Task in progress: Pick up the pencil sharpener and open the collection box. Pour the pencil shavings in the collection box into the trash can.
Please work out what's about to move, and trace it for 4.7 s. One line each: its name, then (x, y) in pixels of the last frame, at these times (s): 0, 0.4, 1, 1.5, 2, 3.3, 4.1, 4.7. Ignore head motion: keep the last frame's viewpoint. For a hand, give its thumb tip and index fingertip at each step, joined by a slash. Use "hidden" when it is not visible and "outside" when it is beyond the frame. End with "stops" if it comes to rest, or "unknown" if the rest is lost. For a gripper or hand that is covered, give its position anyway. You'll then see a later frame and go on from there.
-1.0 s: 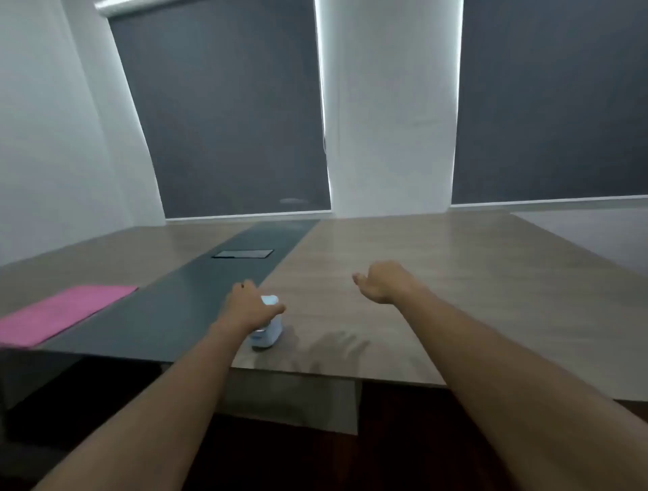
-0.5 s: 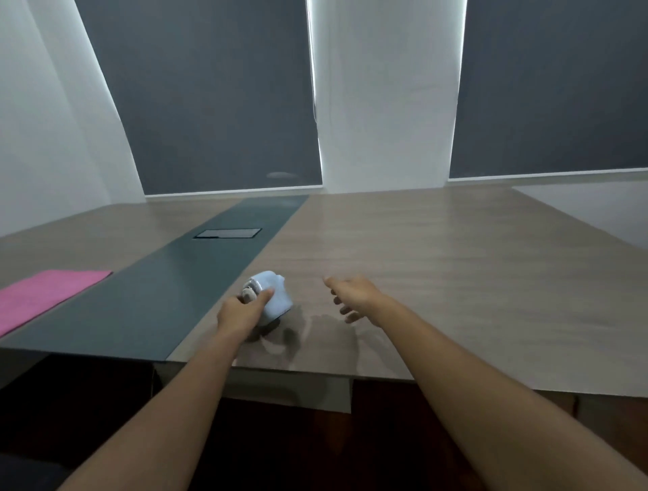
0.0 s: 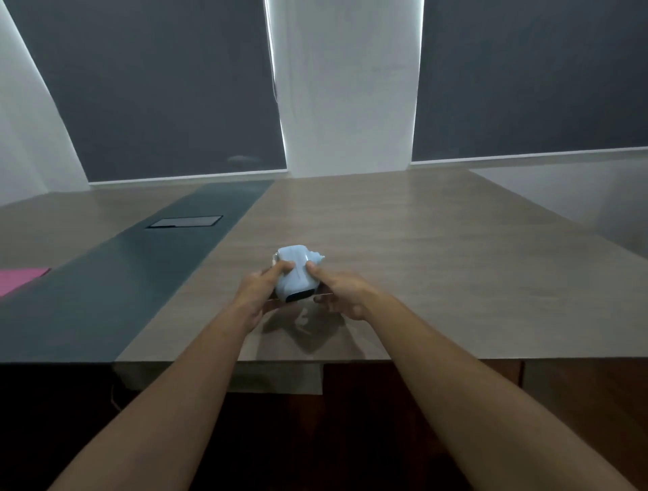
light blue pencil sharpener: (296, 272) (311, 271) (317, 281) (322, 287) hidden hidden hidden hidden
translucent shavings collection box: hidden (343, 278) (382, 278) (528, 291) outside outside outside outside
left hand: (293, 266)/(291, 273) (308, 269)/(306, 270) (327, 284)/(299, 270) (469, 233)/(450, 231) outside outside outside (622, 463)/(608, 471)
right hand: (305, 264)/(305, 280) (347, 264)/(347, 272) (390, 279)/(397, 270) (549, 297)/(546, 282) outside outside outside outside

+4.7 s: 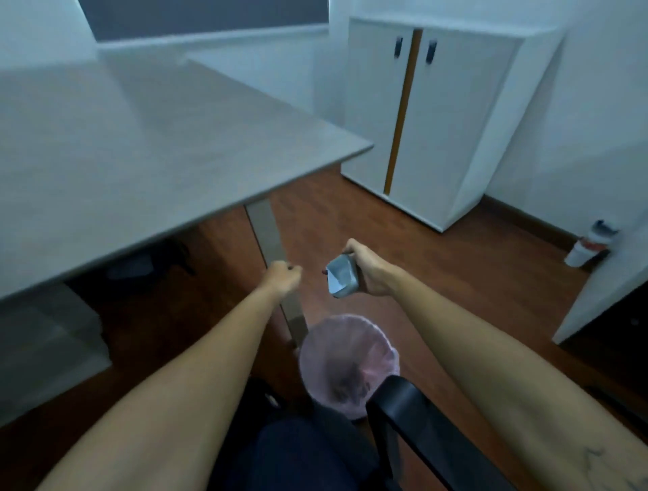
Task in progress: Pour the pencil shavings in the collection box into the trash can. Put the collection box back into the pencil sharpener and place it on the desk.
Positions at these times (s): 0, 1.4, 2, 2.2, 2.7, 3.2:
translucent shavings collection box: (342, 275) outside outside outside hidden hidden
left hand: (299, 267)/(298, 278) outside outside outside outside outside
right hand: (342, 252)/(327, 271) outside outside outside outside outside

